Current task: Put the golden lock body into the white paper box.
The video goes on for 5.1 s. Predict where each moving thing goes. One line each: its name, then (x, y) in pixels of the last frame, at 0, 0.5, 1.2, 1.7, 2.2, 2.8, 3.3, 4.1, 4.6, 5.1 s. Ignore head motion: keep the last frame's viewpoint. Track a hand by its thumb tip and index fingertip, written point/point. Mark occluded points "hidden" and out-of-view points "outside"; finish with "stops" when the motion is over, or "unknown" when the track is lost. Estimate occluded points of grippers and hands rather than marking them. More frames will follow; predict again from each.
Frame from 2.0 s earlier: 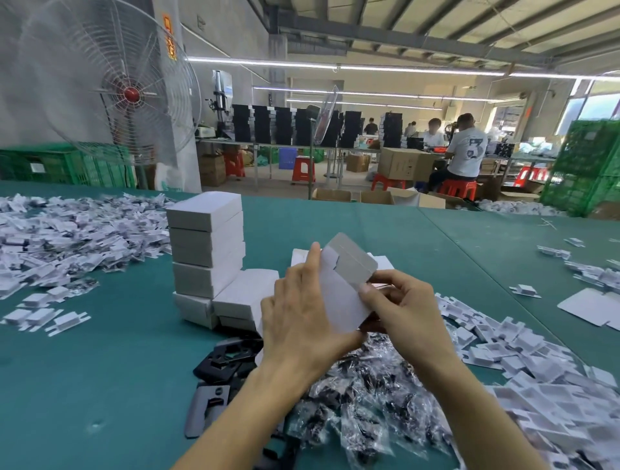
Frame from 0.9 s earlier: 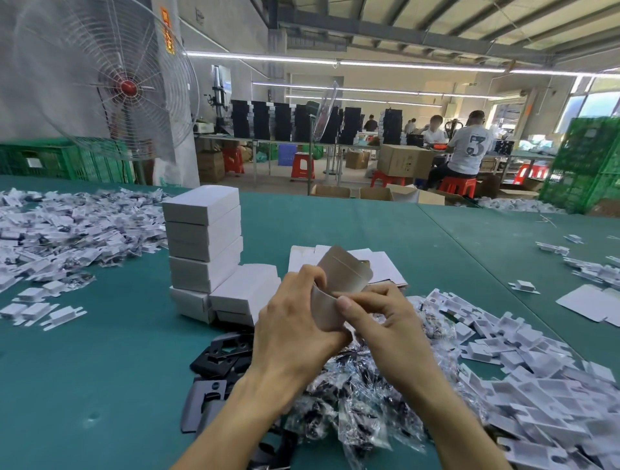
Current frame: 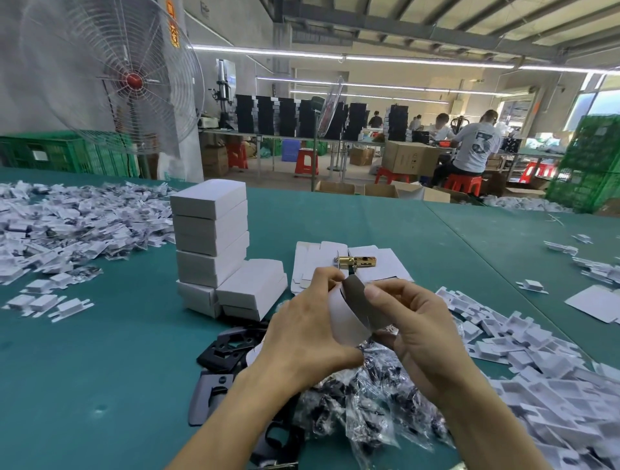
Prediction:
white paper box: (349, 315) (353, 318) (338, 316) (341, 323) (314, 308) (337, 341) (335, 342) (366, 256) (276, 243) (271, 250)
left hand: (362, 350)/(347, 281) (369, 352)/(355, 259) (362, 333)/(340, 280) (370, 346)/(351, 289) (343, 310)/(323, 283) (373, 316)/(345, 255) (358, 286)/(355, 263) (321, 249)/(304, 259) (308, 256)/(244, 233) (299, 273)/(271, 245)
right hand: (370, 296)/(361, 293) (358, 306)/(355, 297) (361, 314)/(337, 288) (360, 310)/(349, 296) (321, 306)/(316, 282) (368, 293)/(364, 277) (374, 290)/(367, 279) (379, 278)/(395, 230) (300, 403)/(282, 395) outside

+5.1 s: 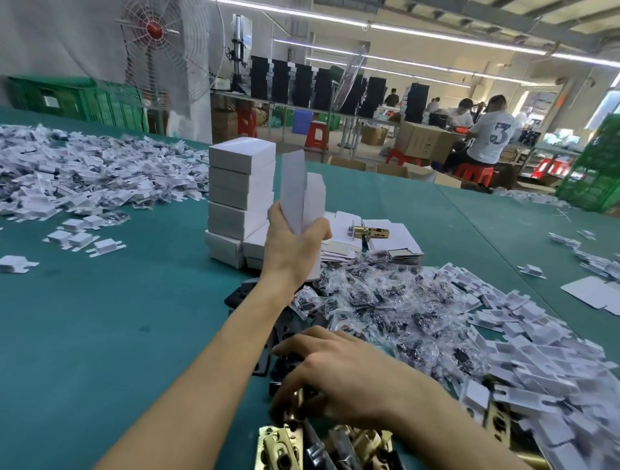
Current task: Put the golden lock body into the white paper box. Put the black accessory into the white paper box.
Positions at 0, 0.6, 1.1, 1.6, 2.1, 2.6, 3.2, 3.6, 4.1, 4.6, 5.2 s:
white paper box: (304, 205) (326, 224) (364, 291) (381, 284) (365, 252) (366, 244) (377, 264) (391, 257) (383, 256) (306, 205) (288, 195)
golden lock body: (294, 409) (376, 267) (438, 233) (421, 230) hidden hidden hidden hidden hidden hidden hidden
white plastic insert: hidden hidden hidden hidden hidden (515, 327) (501, 267) (419, 224) (404, 230) hidden hidden
black metal plate: (300, 370) (300, 370) (300, 370) (300, 370) (300, 370) (300, 370) (300, 370) (300, 370) (300, 370) (300, 370) (299, 338)
left hand: (330, 227)/(302, 203) (353, 239)/(324, 206) (397, 313)/(404, 271) (398, 311)/(402, 272) (378, 255)/(379, 245) (387, 273)/(377, 245) (397, 300)/(386, 271) (406, 305)/(405, 272) (405, 295)/(392, 235) (327, 222)/(310, 210) (309, 209)/(298, 203)
right hand: (294, 408)/(256, 399) (382, 289)/(387, 269) (409, 241)/(430, 217) (402, 245)/(430, 209) (405, 251)/(412, 228) (515, 339)/(504, 325) (491, 252)/(491, 234) (428, 213)/(433, 201) (410, 220)/(401, 231) (327, 325)/(327, 320) (314, 328)/(323, 338)

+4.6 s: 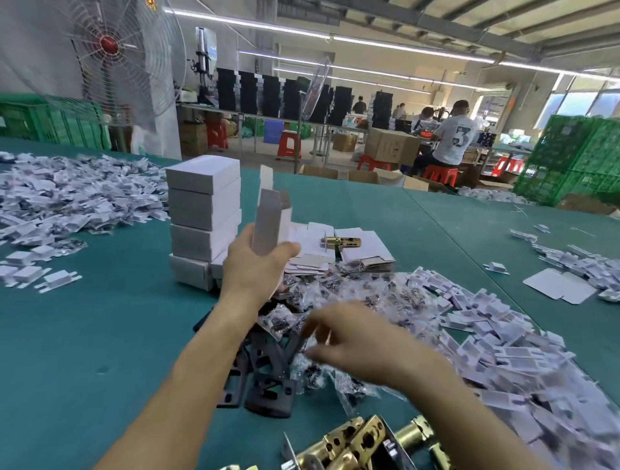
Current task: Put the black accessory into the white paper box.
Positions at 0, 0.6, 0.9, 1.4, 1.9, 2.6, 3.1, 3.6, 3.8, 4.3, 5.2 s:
white paper box: (272, 223) (252, 214) (307, 254) (345, 288) (349, 291) (317, 258) (340, 287) (349, 289) (347, 289) (347, 292) (356, 325)
black metal plate: (270, 396) (270, 362) (374, 265) (370, 268) (370, 279) hidden hidden hidden hidden hidden hidden
small clear bag of screws: hidden hidden hidden hidden hidden (358, 377) (394, 259) (357, 276) hidden hidden hidden
left hand: (294, 239)/(277, 228) (275, 228)/(264, 222) (323, 275)/(315, 256) (356, 307)/(355, 275) (362, 312)/(369, 285) (338, 282)/(327, 265) (356, 317)/(347, 296) (367, 317)/(363, 293) (365, 316)/(363, 297) (364, 317)/(362, 301) (367, 304)/(348, 274)
right hand: (300, 346)/(300, 341) (287, 350)/(298, 358) (388, 260)/(375, 250) (380, 259)/(365, 247) (370, 272)/(352, 270) (347, 396)/(339, 357) (404, 253)/(411, 247) (371, 272)/(361, 277) (364, 275)/(353, 270) (355, 285)/(351, 263) (370, 304)/(364, 301)

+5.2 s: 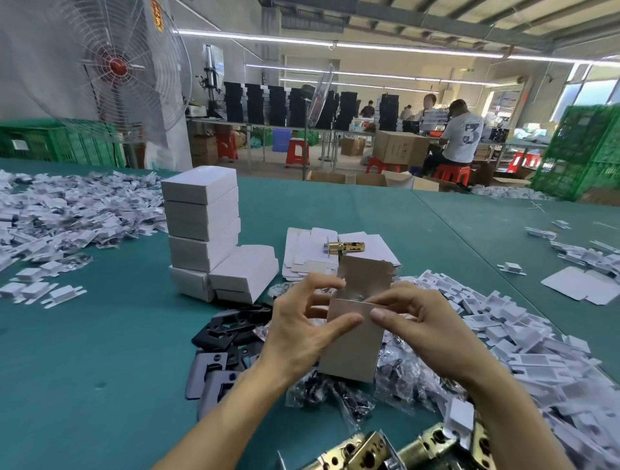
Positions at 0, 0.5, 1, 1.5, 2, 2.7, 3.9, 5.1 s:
white paper box: (354, 334) (354, 339) (354, 340) (353, 339) (351, 340) (354, 337) (354, 341) (356, 290)
left hand: (363, 312)/(343, 281) (365, 322)/(351, 288) (367, 303)/(334, 291) (348, 292)/(348, 282) (339, 299)/(341, 295) (356, 307)/(347, 278) (359, 312)/(344, 284) (365, 324)/(348, 253)
right hand: (368, 311)/(362, 308) (375, 291)/(377, 285) (368, 306)/(369, 290) (374, 306)/(365, 297) (361, 317)/(357, 299) (370, 306)/(359, 293) (357, 307)/(342, 289) (382, 276)/(380, 267)

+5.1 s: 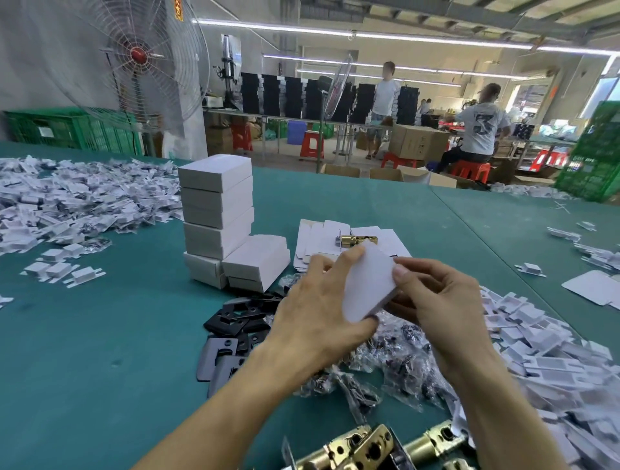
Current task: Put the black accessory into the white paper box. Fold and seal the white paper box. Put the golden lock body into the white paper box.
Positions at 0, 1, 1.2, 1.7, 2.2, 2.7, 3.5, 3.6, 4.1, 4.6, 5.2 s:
white paper box: (368, 283) (244, 241) (252, 244) stops
white paper box blank: (321, 240) (321, 240) (321, 240) (321, 240) (321, 233) (320, 230) (342, 180) (367, 177) (353, 220) (353, 215) (267, 191)
golden lock body: (357, 240) (357, 240) (357, 240) (357, 240) (348, 241) (346, 243) hidden hidden hidden hidden (339, 241)
left hand: (376, 317)/(361, 245) (285, 247)/(301, 237) (324, 243)/(321, 239) (331, 258)/(313, 243) (332, 259)/(317, 234) (331, 251)/(314, 228) (306, 204)/(319, 199) (313, 198)/(327, 190) (310, 230)/(323, 226) (310, 221)/(317, 215) (229, 230)/(251, 218)
right hand: (396, 270)/(394, 261) (364, 310)/(363, 300) (362, 317)/(362, 305) (352, 274)/(347, 281) (362, 253)/(354, 227) (355, 257)/(350, 232) (352, 256)/(349, 232) (352, 257)/(346, 235) (356, 263)/(354, 259) (348, 256)/(354, 248) (361, 249)/(361, 236)

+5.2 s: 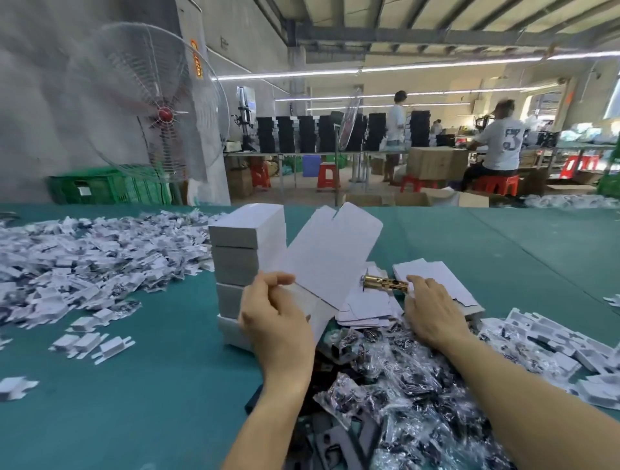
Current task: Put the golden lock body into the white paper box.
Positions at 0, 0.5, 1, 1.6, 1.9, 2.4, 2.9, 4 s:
white paper box blank: (326, 260) (318, 265) (337, 250) (321, 260) (313, 253) (317, 252) (406, 290) (454, 417)
golden lock body: (385, 284) (382, 285) (382, 285) (373, 285) (377, 283) (386, 284) hidden (411, 292)
left hand: (268, 291)/(293, 277) (268, 304)/(289, 287) (282, 301)/(302, 286) (269, 303)/(288, 285) (265, 301)/(283, 281) (264, 295)/(285, 275) (323, 294)/(342, 293) (433, 354)/(438, 333)
right hand: (413, 293)/(410, 277) (426, 294)/(422, 283) (414, 296)/(411, 287) (382, 288)/(381, 275) (394, 282)/(391, 282) (419, 289)/(409, 278) (506, 249)/(444, 253) (438, 358)/(440, 320)

